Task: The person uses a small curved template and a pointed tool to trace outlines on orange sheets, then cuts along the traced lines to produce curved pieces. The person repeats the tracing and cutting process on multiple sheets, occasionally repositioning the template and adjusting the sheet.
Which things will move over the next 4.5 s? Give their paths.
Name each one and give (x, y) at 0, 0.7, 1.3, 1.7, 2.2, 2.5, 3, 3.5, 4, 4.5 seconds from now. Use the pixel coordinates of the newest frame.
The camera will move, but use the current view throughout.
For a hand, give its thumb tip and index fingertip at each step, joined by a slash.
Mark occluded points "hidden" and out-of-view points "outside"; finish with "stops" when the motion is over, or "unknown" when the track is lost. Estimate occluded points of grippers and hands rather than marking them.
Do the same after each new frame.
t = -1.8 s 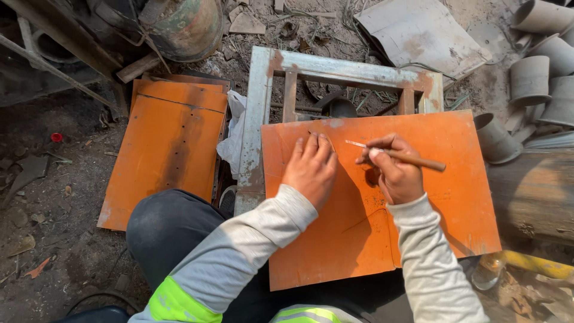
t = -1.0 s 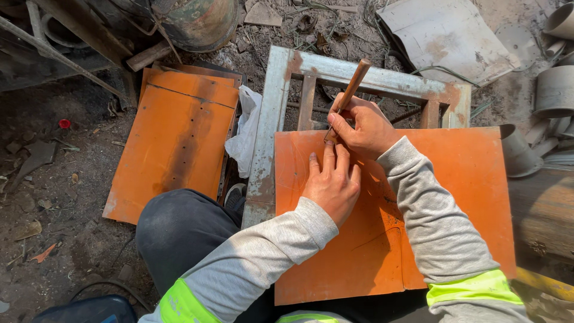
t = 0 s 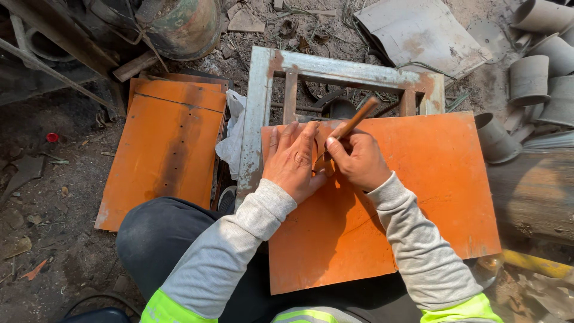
large orange sheet with scribed outlines: (380, 201) (380, 201) (380, 201) (380, 201) (380, 201) (380, 201) (387, 214) (387, 212) (385, 214) (381, 215)
small curved tan template: (323, 149) (318, 149) (320, 149) (325, 153) (315, 155) (317, 154) (352, 149) (359, 152) (353, 154) (348, 157)
wooden-handled pointed scribe: (345, 131) (331, 127) (328, 119) (392, 165) (391, 205) (393, 200) (410, 192) (384, 189) (368, 191) (380, 219)
left hand: (323, 173)/(314, 121) (325, 176)/(309, 122) (325, 175)/(307, 124) (319, 177)/(327, 137) (304, 178)/(314, 160) (302, 171)/(302, 157) (337, 129)/(340, 129) (310, 113)/(319, 107) (284, 133)/(286, 130) (321, 150)/(332, 140)
right hand: (330, 139)/(330, 144) (320, 142)/(321, 144) (318, 126)/(319, 124) (369, 155)/(362, 150) (379, 186)/(368, 181) (379, 185)/(367, 183) (391, 176)/(375, 167) (370, 181)/(376, 168) (354, 184)/(359, 171) (355, 198)/(352, 192)

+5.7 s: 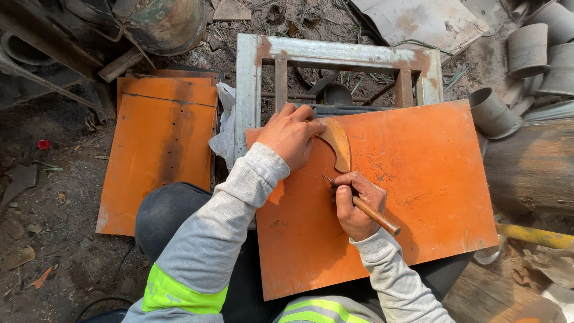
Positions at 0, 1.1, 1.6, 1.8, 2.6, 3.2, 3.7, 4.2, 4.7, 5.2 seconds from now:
wooden-handled pointed scribe: (361, 205) (370, 204) (377, 181) (366, 178) (356, 175) stops
left hand: (308, 137)/(321, 127) (309, 140)/(322, 127) (317, 138)/(325, 126) (319, 133)/(333, 119) (314, 121)/(331, 115) (323, 121)/(332, 115) stops
right hand: (345, 183)/(337, 183) (349, 185)/(340, 185) (359, 169)/(364, 161) (353, 172)/(357, 156) (345, 174)/(350, 157) stops

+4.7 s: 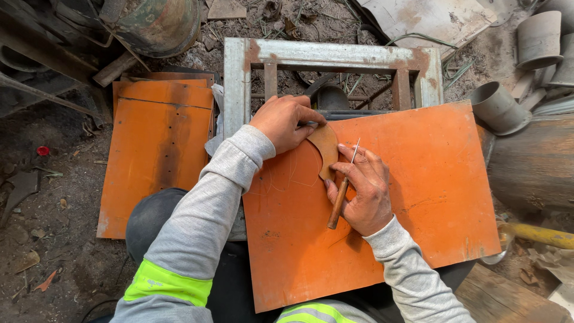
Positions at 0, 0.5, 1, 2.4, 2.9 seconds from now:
wooden-handled pointed scribe: (344, 185) (344, 185) (344, 186) (345, 186) (367, 192)
left hand: (311, 130)/(322, 122) (311, 131)/(321, 123) (313, 131)/(322, 123) (311, 130)/(321, 123) (324, 174)/(327, 142)
right hand: (329, 183)/(334, 167) (329, 183)/(334, 168) (329, 184)/(334, 168) (328, 185)/(334, 169) (349, 171)/(348, 151)

